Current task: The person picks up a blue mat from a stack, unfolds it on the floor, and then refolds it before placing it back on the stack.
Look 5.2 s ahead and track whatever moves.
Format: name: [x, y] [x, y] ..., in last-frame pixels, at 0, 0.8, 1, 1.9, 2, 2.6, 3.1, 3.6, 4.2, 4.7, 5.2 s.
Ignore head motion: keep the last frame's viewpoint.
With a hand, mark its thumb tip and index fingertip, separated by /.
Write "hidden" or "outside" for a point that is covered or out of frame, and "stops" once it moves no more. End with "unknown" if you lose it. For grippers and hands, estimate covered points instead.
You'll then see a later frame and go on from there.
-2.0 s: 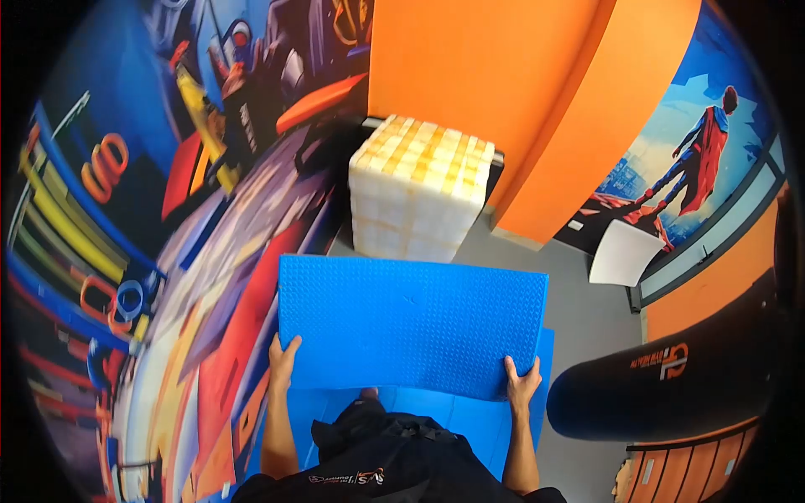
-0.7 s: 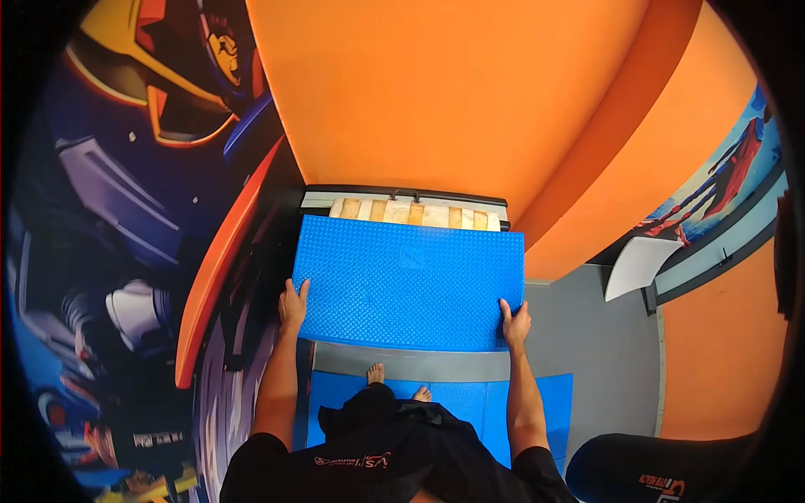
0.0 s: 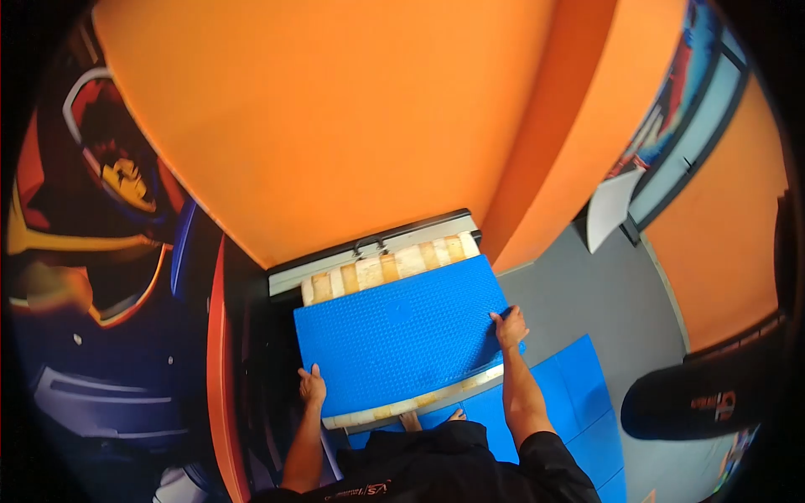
blue folding foam mat: [402, 337] [427, 338] [427, 338] [427, 338] hidden hidden hidden hidden hidden hidden hidden
left hand: [315, 366]/[306, 373] [515, 423]/[520, 404] [553, 483]/[559, 466] outside unknown
right hand: [491, 314]/[512, 311] [544, 498]/[562, 494] outside outside unknown

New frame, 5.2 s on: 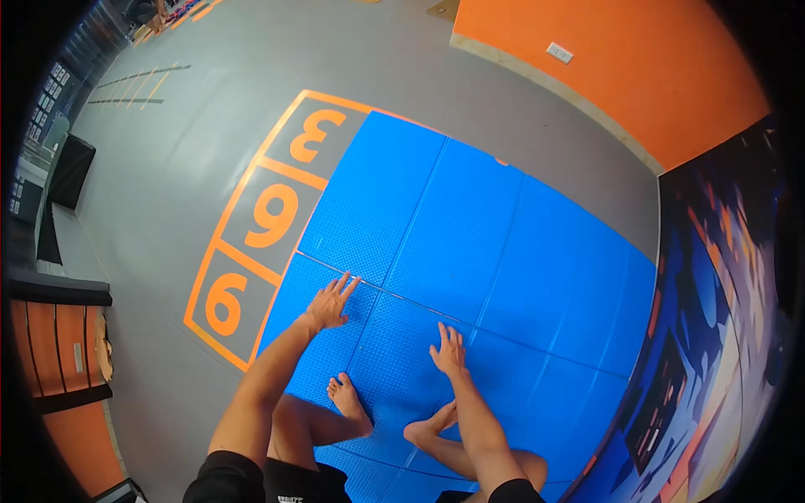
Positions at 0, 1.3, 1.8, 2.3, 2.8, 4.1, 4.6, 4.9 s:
blue folding foam mat: [472, 245] [461, 245] [477, 261] [475, 275] [491, 265] [466, 246] [465, 242] [450, 245]
left hand: [345, 319]/[357, 276] [369, 279]/[383, 264] [385, 281]/[395, 247] [429, 301]/[429, 260] [439, 297]/[463, 283] [396, 286]/[419, 262] [394, 281]/[416, 255] [406, 295]/[415, 255]
right hand: [431, 349]/[441, 322] [434, 306]/[439, 278] [430, 300]/[432, 269] [400, 294]/[408, 273] [456, 309]/[481, 285] [465, 306]/[470, 290] [462, 307]/[470, 278] [442, 300]/[453, 268]

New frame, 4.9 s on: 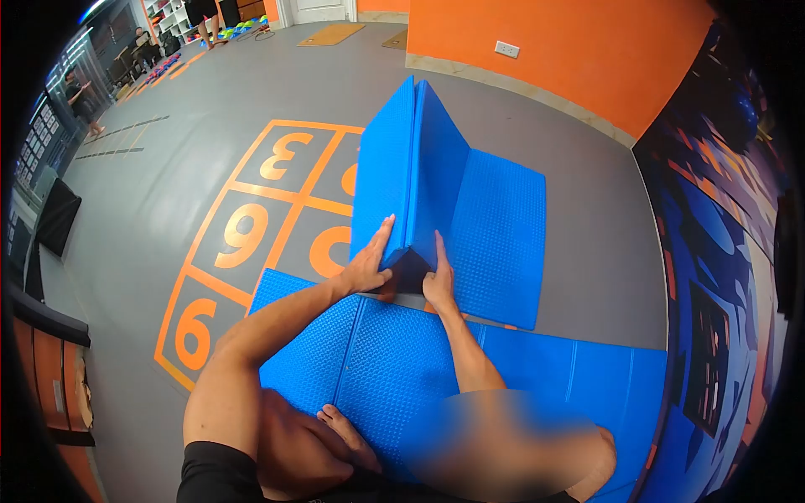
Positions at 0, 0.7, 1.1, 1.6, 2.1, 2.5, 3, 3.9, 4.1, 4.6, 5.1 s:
blue folding foam mat: [430, 207] [436, 194] [460, 212] [447, 220] [429, 236] [409, 248] [401, 246] [187, 143] hidden hidden hidden
left hand: [389, 273]/[390, 216] [411, 276]/[426, 224] [407, 284]/[450, 252] [397, 292]/[420, 278] [342, 283]/[361, 273] [306, 273]/[318, 258] [326, 263]/[305, 254] [45, 294]/[59, 315] unknown
right hand: [434, 275]/[439, 230] [464, 251]/[460, 203] [473, 280]/[448, 264] [442, 304]/[436, 281] [409, 284]/[412, 258] [425, 288]/[438, 269] [487, 266]/[512, 250] [543, 60]/[559, 83] outside unknown

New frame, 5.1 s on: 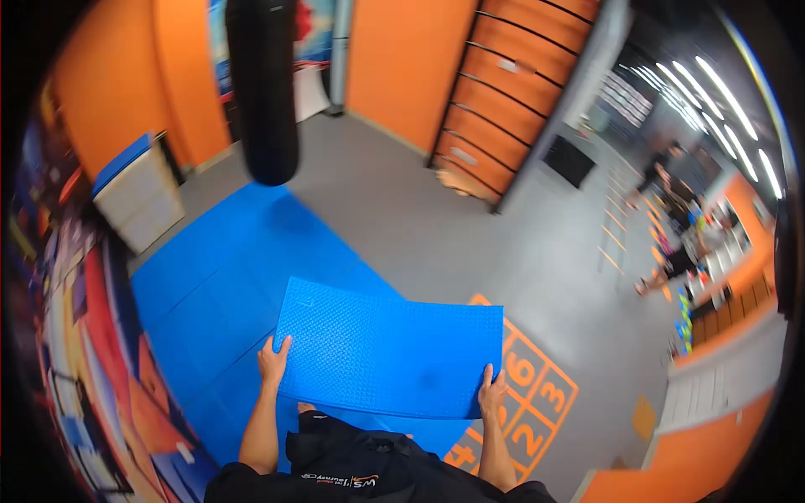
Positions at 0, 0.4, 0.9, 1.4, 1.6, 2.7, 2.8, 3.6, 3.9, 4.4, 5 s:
blue folding foam mat: [390, 352] [236, 296] [173, 234] [144, 200] [133, 194] [117, 163] [117, 162] [112, 156] stops
left hand: [288, 338]/[279, 338] [167, 320]/[167, 327] [125, 275]/[127, 285] [108, 247]/[109, 256] [102, 242]/[101, 250] [90, 193]/[91, 198] [91, 191]/[92, 196] [91, 174]/[90, 181] [96, 178]/[94, 185] stops
right hand: [490, 366]/[493, 372] [322, 270]/[337, 276] [234, 194]/[245, 198] [189, 163]/[197, 164] [171, 156]/[178, 157] [147, 136]/[152, 137] [147, 135]/[152, 137] [137, 133]/[142, 135] [143, 135]/[149, 137] stops

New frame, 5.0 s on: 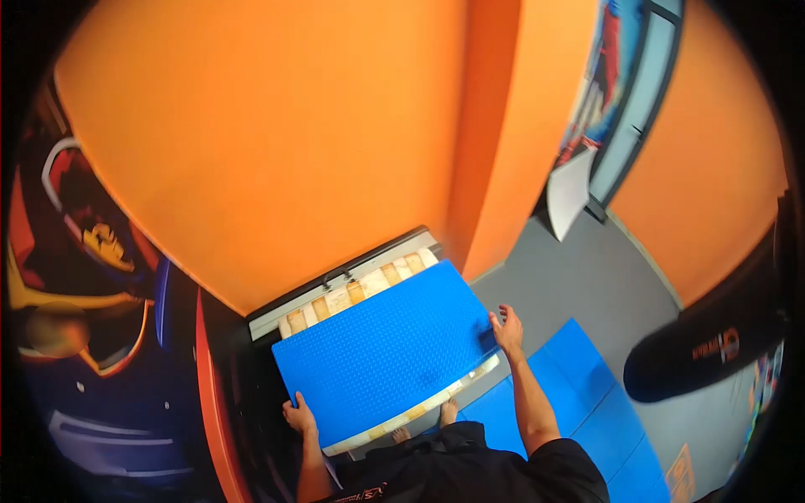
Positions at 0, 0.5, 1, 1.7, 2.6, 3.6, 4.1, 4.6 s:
blue folding foam mat: [387, 355] [416, 351] [416, 351] hidden hidden hidden hidden hidden
left hand: [297, 393]/[288, 401] [431, 385]/[426, 368] [586, 470]/[594, 455] outside [692, 498]/[698, 490] unknown
right hand: [489, 316]/[501, 308] [535, 460]/[550, 450] outside unknown

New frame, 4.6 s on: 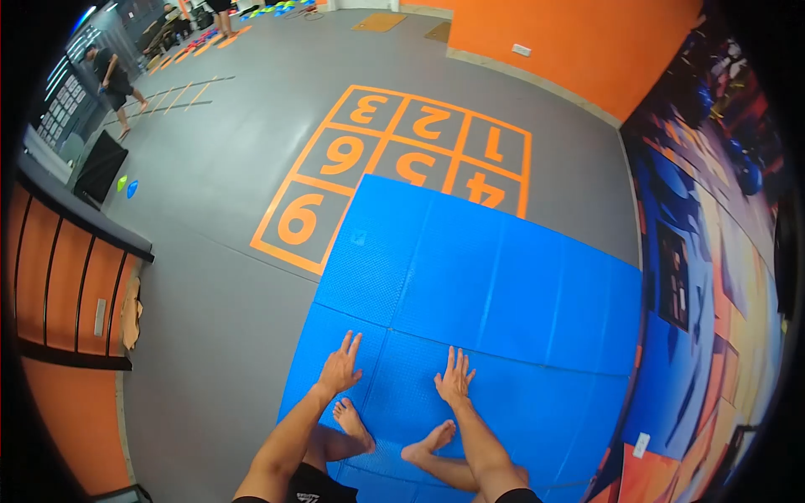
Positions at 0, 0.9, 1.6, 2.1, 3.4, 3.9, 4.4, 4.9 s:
blue folding foam mat: [475, 277] [451, 269] [489, 284] [451, 287] [457, 279] [454, 277] [443, 262] [435, 254]
left hand: [358, 374]/[356, 334] [355, 327]/[366, 304] [374, 302]/[391, 284] [377, 340]/[380, 293] [373, 329]/[389, 309] [388, 332]/[406, 308] [413, 321]/[414, 290] [404, 317]/[417, 293]
right hand: [438, 377]/[454, 348] [420, 334]/[423, 319] [433, 323]/[437, 299] [386, 311]/[387, 297] [442, 346]/[440, 326] [444, 337]/[441, 321] [427, 315]/[434, 296] [442, 315]/[421, 302]

